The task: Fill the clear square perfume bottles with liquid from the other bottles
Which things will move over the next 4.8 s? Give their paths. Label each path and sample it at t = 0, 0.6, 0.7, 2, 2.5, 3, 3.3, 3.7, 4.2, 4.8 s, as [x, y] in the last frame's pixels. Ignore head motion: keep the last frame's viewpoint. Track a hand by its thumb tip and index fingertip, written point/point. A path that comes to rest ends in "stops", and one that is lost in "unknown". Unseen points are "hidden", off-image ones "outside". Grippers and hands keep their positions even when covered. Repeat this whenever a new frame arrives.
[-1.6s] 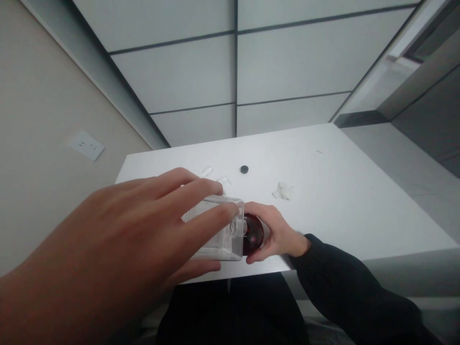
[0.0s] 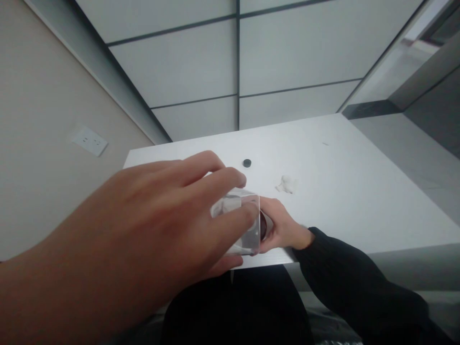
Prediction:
amber brown bottle: [264, 226] [267, 226] [267, 227] hidden hidden [261, 227] [249, 227] stops
clear square perfume bottle: [236, 223] [248, 224] [249, 224] hidden hidden [239, 221] [198, 217] [174, 206] [177, 211] hidden
clear square perfume bottle: hidden hidden hidden hidden hidden hidden hidden [217, 199] [217, 199] [211, 190]
left hand: [241, 241]/[249, 215] [253, 231]/[255, 216] [255, 230]/[257, 218] unknown

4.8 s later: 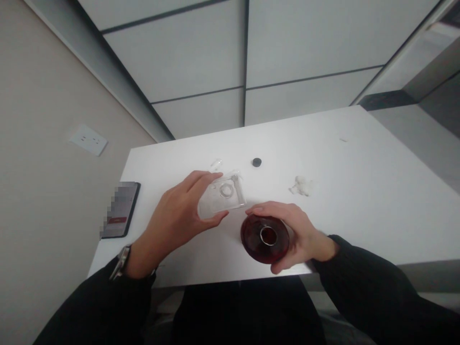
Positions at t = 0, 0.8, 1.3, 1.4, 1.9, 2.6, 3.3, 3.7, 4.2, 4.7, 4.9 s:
clear square perfume bottle: [223, 196] [210, 229] [217, 230] [219, 231] [224, 232] [225, 233] [225, 243] [228, 243] [230, 244] stops
left hand: [222, 207]/[221, 177] [212, 246]/[223, 224] [228, 257]/[239, 235] [229, 258]/[241, 235] [234, 262]/[249, 239] [233, 263]/[249, 236] [240, 271]/[247, 218] [241, 269]/[249, 216] [242, 269]/[253, 215] [241, 266]/[257, 216] [240, 267]/[257, 217]
right hand: [268, 278]/[251, 215] [265, 273]/[248, 209] [264, 269]/[248, 210] [264, 268]/[248, 210] [263, 268]/[248, 211] [263, 268]/[247, 210] [263, 268]/[248, 210] [267, 275]/[247, 210] [265, 269]/[248, 210] [263, 266]/[248, 211] [263, 266]/[249, 211]

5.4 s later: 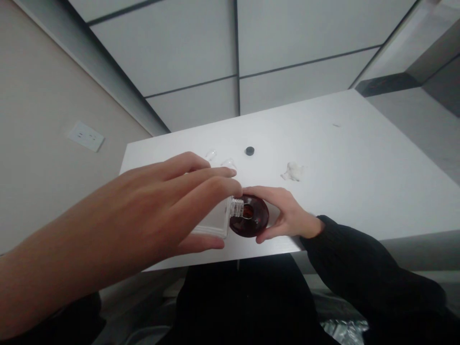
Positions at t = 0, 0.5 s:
left hand: [217, 233]/[239, 194] [212, 225]/[240, 192]

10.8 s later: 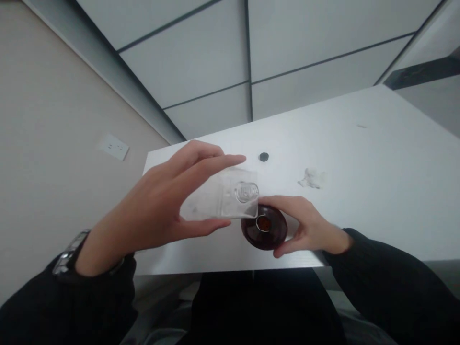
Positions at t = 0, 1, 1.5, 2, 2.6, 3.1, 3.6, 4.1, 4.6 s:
amber brown bottle: [265, 228] hidden hidden [277, 213] [268, 204] [269, 206] [270, 205] [263, 220] [254, 225]
clear square perfume bottle: hidden hidden hidden hidden hidden [197, 198] [223, 222] [229, 229] [230, 228]
clear square perfume bottle: [231, 195] [219, 207] [217, 201] [221, 205] [222, 178] stops
left hand: [226, 209]/[247, 161] [218, 224]/[213, 192] [223, 220]/[210, 186] [220, 224]/[214, 191] [220, 194]/[212, 162] [200, 207]/[187, 182] [223, 235]/[212, 206] [234, 246]/[221, 211] [236, 247]/[221, 210]

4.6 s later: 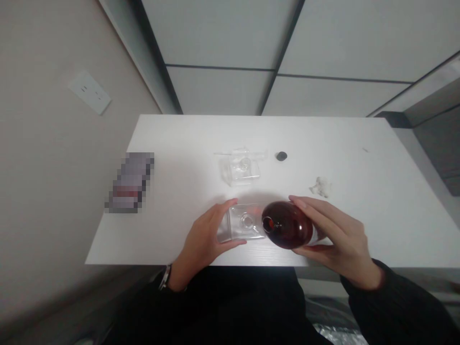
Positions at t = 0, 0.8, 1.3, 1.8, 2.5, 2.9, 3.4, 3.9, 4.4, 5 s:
amber brown bottle: [290, 225] [285, 224] [285, 222] [284, 222] [289, 222] [293, 221] [297, 220] [298, 219] [298, 220] [303, 219]
right hand: [287, 237]/[296, 200] [290, 233]/[288, 199] [291, 233]/[285, 200] [292, 232]/[283, 199] [294, 228]/[286, 202] [300, 226]/[289, 199] [302, 227]/[291, 201] [307, 226]/[291, 198] stops

